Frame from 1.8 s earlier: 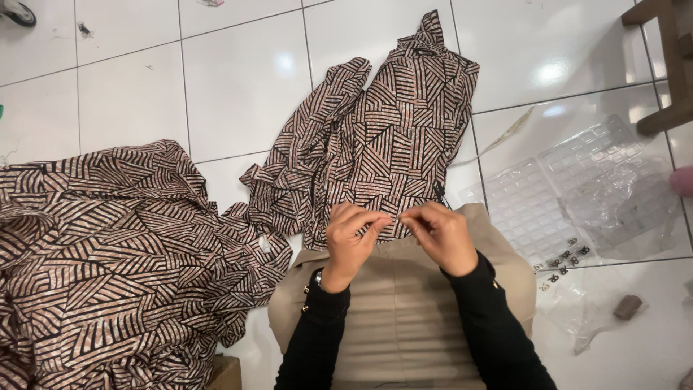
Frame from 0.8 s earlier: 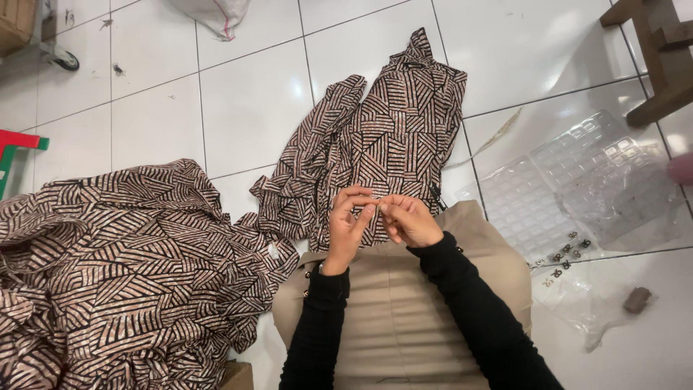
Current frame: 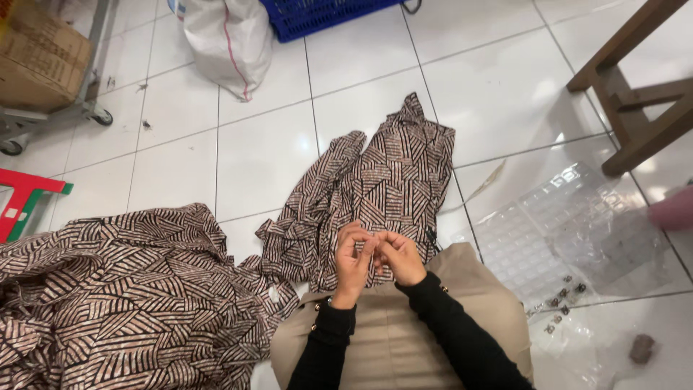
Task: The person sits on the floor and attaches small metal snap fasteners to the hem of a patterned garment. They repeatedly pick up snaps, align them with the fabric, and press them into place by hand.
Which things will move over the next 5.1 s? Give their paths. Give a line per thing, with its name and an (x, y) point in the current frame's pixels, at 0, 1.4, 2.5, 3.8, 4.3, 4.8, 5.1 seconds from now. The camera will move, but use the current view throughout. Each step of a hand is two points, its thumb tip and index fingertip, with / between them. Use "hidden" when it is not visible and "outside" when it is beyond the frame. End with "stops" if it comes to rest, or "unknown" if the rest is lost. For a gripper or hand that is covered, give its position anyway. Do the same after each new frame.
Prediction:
pink and black patterned garment: (374, 200) (372, 178) (345, 268) (380, 319) (383, 339) (316, 296) (230, 359)
sewing needle with thread: (375, 237) (469, 268) hidden hidden hidden hidden hidden
left hand: (372, 243)/(369, 243) (395, 225)/(392, 207) (405, 375)/(395, 345) outside/(415, 389) outside outside outside
right hand: (378, 243)/(372, 244) (473, 271)/(468, 267) (376, 289)/(385, 278) outside outside (482, 257)/(511, 211) outside/(308, 358)

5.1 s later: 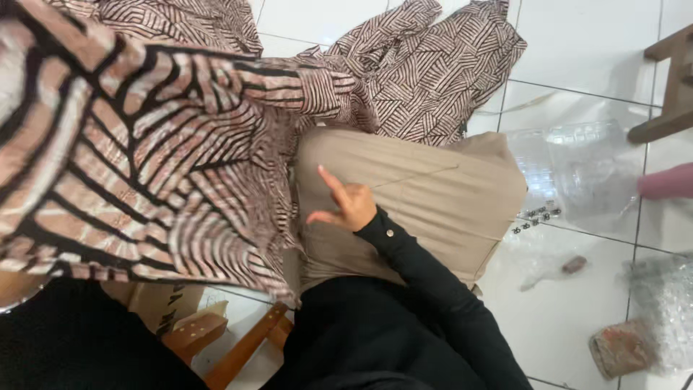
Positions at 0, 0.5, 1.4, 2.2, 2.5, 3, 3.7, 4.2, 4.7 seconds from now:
pink and black patterned garment: (227, 141) (363, 149) (413, 152) (378, 174) (365, 169) (350, 170) (373, 195) (418, 84) (367, 112)
right hand: (313, 211)/(321, 166) (554, 177)/(544, 171) (483, 266)/(488, 252) (493, 217)/(513, 208) (428, 258)/(425, 252) (473, 382)/(473, 384) outside (671, 218)/(686, 242) (565, 267)/(549, 266)

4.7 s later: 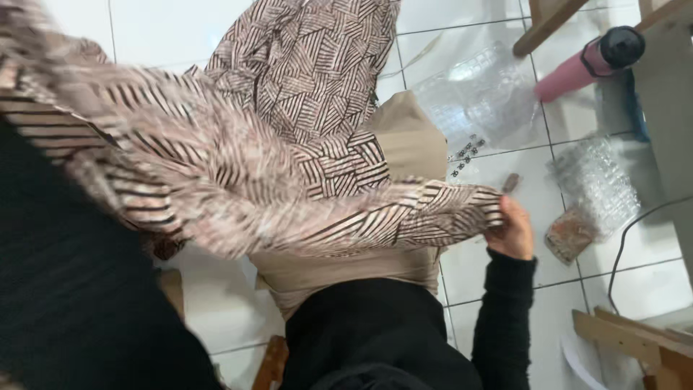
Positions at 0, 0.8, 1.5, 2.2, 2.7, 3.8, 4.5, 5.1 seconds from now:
pink and black patterned garment: (271, 152) (360, 85) (345, 71) (332, 88) (295, 104) (285, 136) (307, 129) (341, 141)
small metal snap fastener: hidden hidden hidden hidden (471, 196) (396, 240) (387, 226) (373, 227)
left hand: (103, 16)/(83, 7) (297, 62)/(301, 48) (351, 145)/(352, 155) (346, 194)/(347, 182) (363, 204)/(369, 193) (382, 235)/(369, 213) (374, 225)/(375, 219) (366, 226)/(367, 219)
right hand: (508, 205)/(496, 210) (481, 232)/(471, 238) (453, 182)/(457, 177) (456, 180)/(461, 185) (460, 180)/(463, 185) (413, 226)/(407, 218) (390, 217)/(390, 216) outside

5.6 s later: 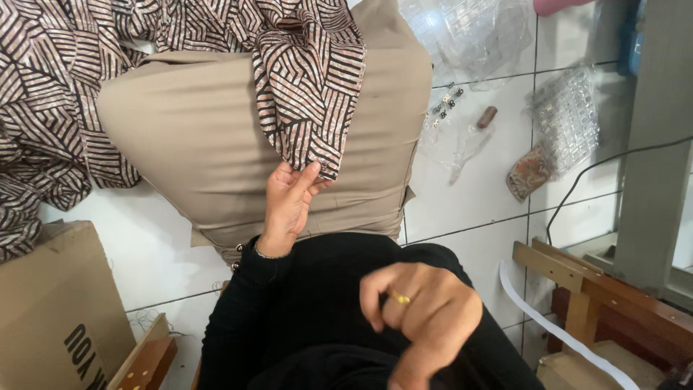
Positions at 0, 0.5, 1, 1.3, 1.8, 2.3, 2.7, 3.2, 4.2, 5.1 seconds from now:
pink and black patterned garment: (287, 43) (267, 54) (275, 51) (276, 52) (276, 50) (277, 48) (277, 51) (282, 54) stops
small metal snap fastener: (323, 168) (325, 173) (331, 171) (334, 175) (335, 175) (340, 175) (337, 177) (334, 184) stops
sewing needle with thread: hidden (343, 170) (340, 168) hidden hidden hidden hidden (348, 179) (349, 183) (350, 184)
left hand: (314, 165)/(314, 156) (315, 169)/(312, 156) (318, 171)/(325, 164) (323, 175)/(324, 164) (322, 172)/(321, 162) (327, 174)/(330, 168) (327, 176)/(326, 166) (327, 181)/(325, 167) stops
right hand: (431, 389)/(408, 368) (361, 162)/(347, 164) (342, 166)/(345, 165) (340, 171)/(343, 171) (343, 170)/(342, 169) (346, 167)/(343, 165) (353, 167)/(342, 162) (342, 174)/(342, 172) (342, 178)/(343, 175) (339, 180)/(338, 175)

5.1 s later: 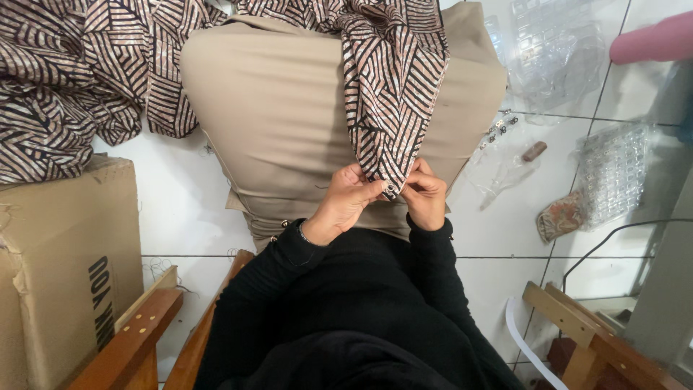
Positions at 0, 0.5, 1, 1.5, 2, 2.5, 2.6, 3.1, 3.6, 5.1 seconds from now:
right hand: (393, 182)/(394, 177) (394, 184)/(395, 178) (395, 183)/(397, 178) (395, 183)/(398, 180) (397, 183)/(399, 181) (397, 179)/(398, 179) (398, 179)/(397, 179) (395, 180)/(397, 182) (404, 185)/(416, 170) (421, 182)/(405, 177)

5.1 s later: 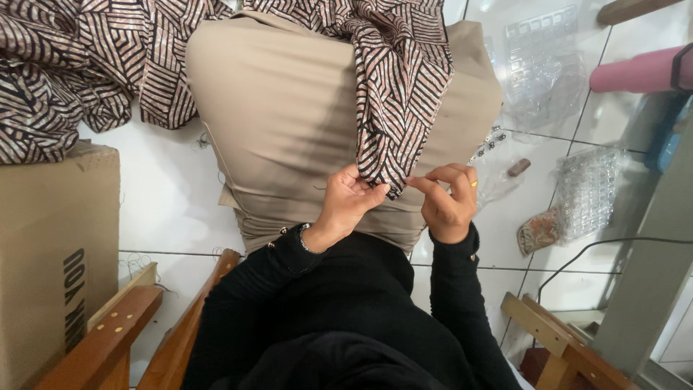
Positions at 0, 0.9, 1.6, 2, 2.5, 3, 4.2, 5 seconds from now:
sewing needle with thread: (406, 181) (402, 187) (405, 191) (408, 192) (410, 193) (409, 195) stops
left hand: (385, 188)/(386, 169) (387, 191)/(388, 174) (392, 192)/(394, 174) stops
right hand: (426, 184)/(413, 178) (411, 178)/(407, 180) (413, 184)/(408, 185) (422, 185)/(412, 185) (429, 192)/(413, 187) (424, 190)/(412, 189) (429, 194)/(413, 188) (414, 196)/(411, 193)

